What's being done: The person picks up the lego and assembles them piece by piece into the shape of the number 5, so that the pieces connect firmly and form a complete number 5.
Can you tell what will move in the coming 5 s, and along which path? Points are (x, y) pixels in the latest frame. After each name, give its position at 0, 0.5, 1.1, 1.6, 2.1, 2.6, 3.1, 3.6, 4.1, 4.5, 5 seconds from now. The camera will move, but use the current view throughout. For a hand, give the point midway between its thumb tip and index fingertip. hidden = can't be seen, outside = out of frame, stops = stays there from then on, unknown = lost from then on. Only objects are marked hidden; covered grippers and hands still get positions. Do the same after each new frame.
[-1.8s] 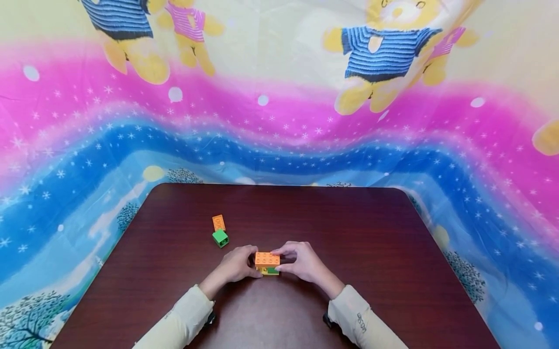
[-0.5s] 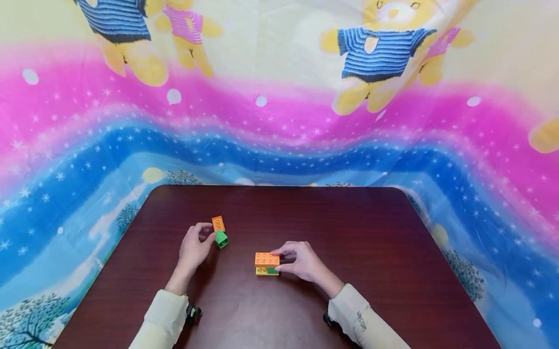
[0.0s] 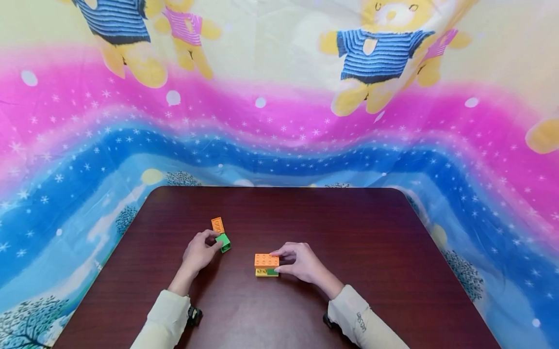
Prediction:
green square lego brick: (224, 242) (226, 244) (232, 247) (232, 247) (234, 244) (245, 246) (252, 252) (256, 253) stops
left hand: (223, 239) (226, 242) (232, 247) (232, 245) (236, 244) (247, 247) (255, 252) (259, 255) stops

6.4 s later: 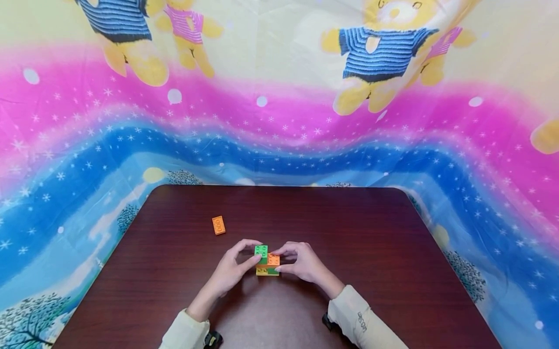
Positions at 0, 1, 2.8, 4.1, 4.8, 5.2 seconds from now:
left hand: (264, 252) (264, 252) (264, 252) (264, 252) (254, 244) (232, 225)

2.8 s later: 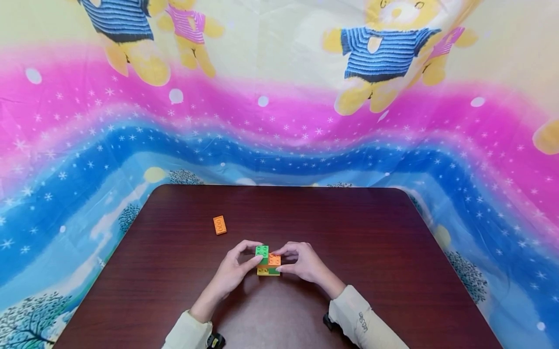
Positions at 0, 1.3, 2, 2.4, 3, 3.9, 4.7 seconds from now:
flat orange lego brick: (219, 225) (219, 225) (219, 225) (219, 225) (220, 224) (225, 222) (232, 219)
left hand: (265, 252) (265, 252) (255, 244) (233, 225) (221, 217) (227, 222) (232, 217)

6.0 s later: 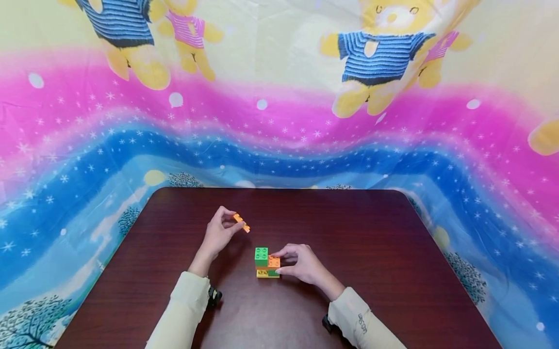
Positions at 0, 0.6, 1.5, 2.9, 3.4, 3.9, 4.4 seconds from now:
flat orange lego brick: (241, 223) (241, 226) (246, 228) (261, 243) (262, 249) (266, 250) (266, 252)
left hand: (242, 220) (242, 224) (247, 228) (261, 245) (263, 250) (266, 252) (267, 254)

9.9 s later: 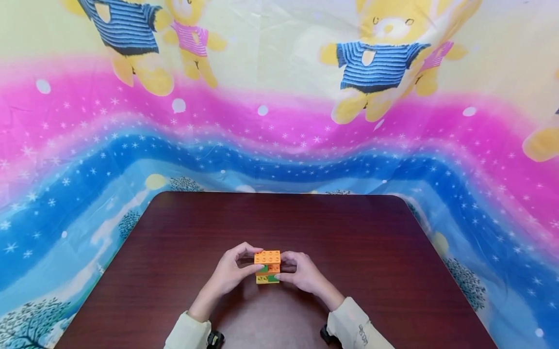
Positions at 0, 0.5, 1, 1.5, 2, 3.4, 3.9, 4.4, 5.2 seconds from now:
green square lego brick: (264, 269) (263, 261) (267, 245) (269, 237) stops
flat orange lego brick: (267, 257) (268, 250) (273, 234) (274, 226) (274, 224) (274, 225) (274, 226) (273, 229) (273, 231)
yellow, green and orange lego stack: (268, 275) (268, 271) (272, 259) (274, 253) stops
left hand: (266, 261) (267, 250) (271, 234) (273, 225) (271, 222) (269, 226) (268, 229) stops
right hand: (277, 270) (277, 264) (281, 250) (283, 244) (284, 244) (283, 245) stops

